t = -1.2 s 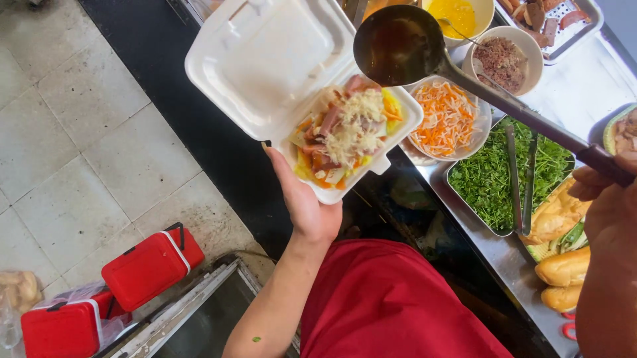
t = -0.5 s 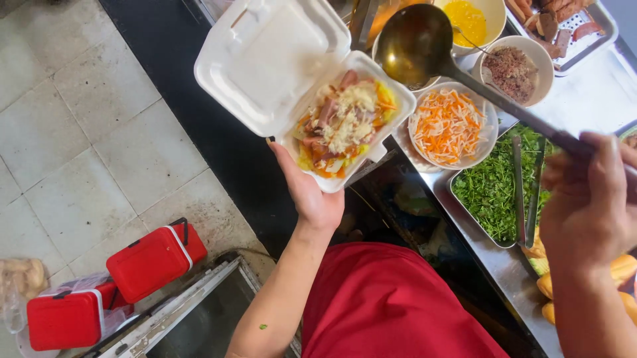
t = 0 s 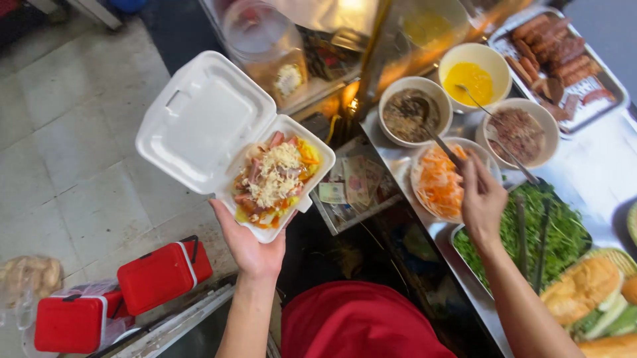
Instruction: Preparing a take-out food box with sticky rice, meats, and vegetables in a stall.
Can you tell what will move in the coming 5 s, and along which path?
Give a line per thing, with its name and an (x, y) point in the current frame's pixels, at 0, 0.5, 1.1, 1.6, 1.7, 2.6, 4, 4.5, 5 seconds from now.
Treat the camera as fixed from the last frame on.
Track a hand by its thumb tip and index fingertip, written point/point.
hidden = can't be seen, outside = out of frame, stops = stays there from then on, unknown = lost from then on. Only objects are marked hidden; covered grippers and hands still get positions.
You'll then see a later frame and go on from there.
white foam take-out box with food: (237, 149) (143, 110) (99, 81) (70, 85) (67, 88) outside outside outside outside
dark ladle: (438, 141) (447, 144) (457, 148) stops
left hand: (210, 199)/(237, 165) (151, 164)/(186, 137) (141, 126)/(182, 108) (124, 126)/(170, 108) (120, 129)/(168, 111) (496, 301)/(527, 303) outside/(592, 352) unknown
right hand: (464, 164)/(468, 150) (289, 69)/(288, 73) (220, 72)/(221, 62) (176, 95)/(171, 83) (177, 93)/(174, 79) outside/(547, 328) outside outside outside

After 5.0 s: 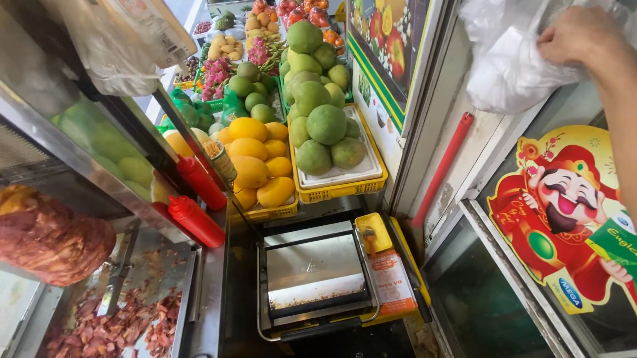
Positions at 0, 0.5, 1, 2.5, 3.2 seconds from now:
clear plastic bag: (542, 62) (405, 145) (255, 299) outside outside
left hand: (265, 338)/(272, 346) (324, 227)/(294, 190) (245, 317)/(249, 315) outside outside
right hand: (547, 48)/(546, 40) (357, 200)/(348, 195) (261, 308)/(217, 267) outside outside

